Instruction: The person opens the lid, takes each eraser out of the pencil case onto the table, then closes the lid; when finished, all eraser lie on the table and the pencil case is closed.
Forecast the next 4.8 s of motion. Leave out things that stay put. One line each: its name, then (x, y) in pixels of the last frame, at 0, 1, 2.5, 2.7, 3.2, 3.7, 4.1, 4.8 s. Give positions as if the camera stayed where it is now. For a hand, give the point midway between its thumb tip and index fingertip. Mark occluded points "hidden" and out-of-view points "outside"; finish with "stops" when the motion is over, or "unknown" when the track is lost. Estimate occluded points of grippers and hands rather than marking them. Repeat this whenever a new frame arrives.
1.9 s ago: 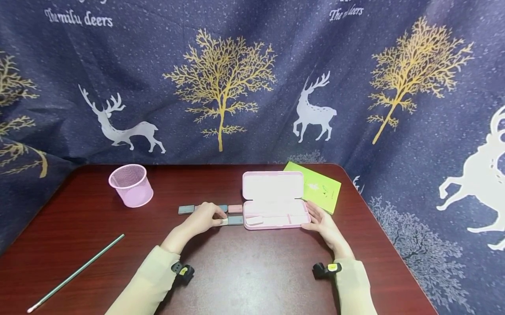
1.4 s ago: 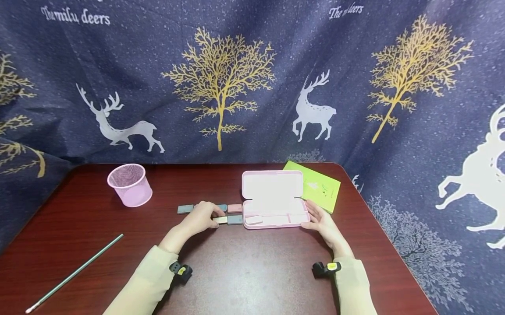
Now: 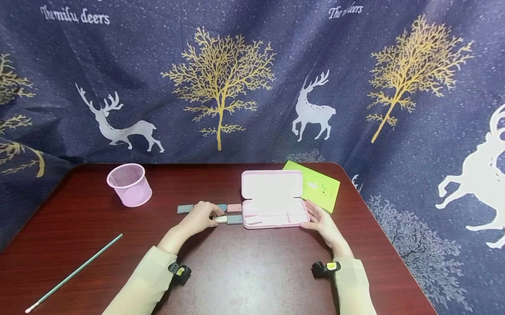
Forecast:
left hand: (219, 220) (252, 217) (256, 219) stops

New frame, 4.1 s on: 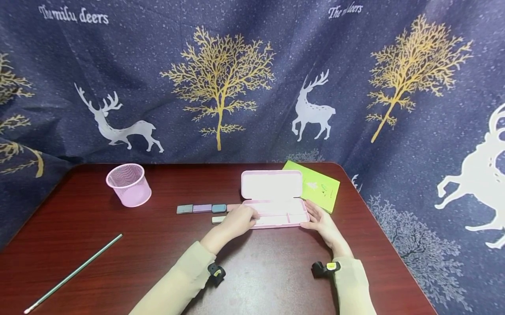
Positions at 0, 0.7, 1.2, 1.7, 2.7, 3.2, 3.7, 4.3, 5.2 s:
white eraser: (258, 220) (258, 220) (258, 220) (257, 220) (250, 216) (230, 214) (211, 215) (204, 222) (203, 222)
left hand: (256, 220) (257, 221) (257, 220) (257, 220) (251, 217) (228, 216) (212, 217) (203, 222) (202, 221)

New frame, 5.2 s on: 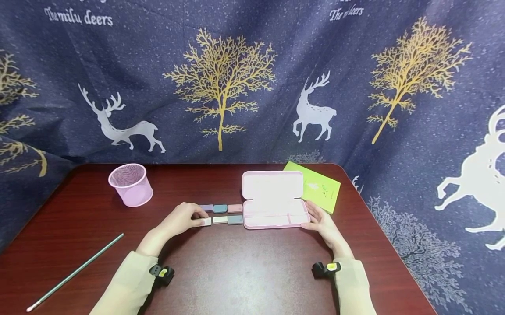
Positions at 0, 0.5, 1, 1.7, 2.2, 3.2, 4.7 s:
left hand: (204, 221) (203, 222) (203, 220) (205, 219) (216, 199) (240, 180) (251, 204)

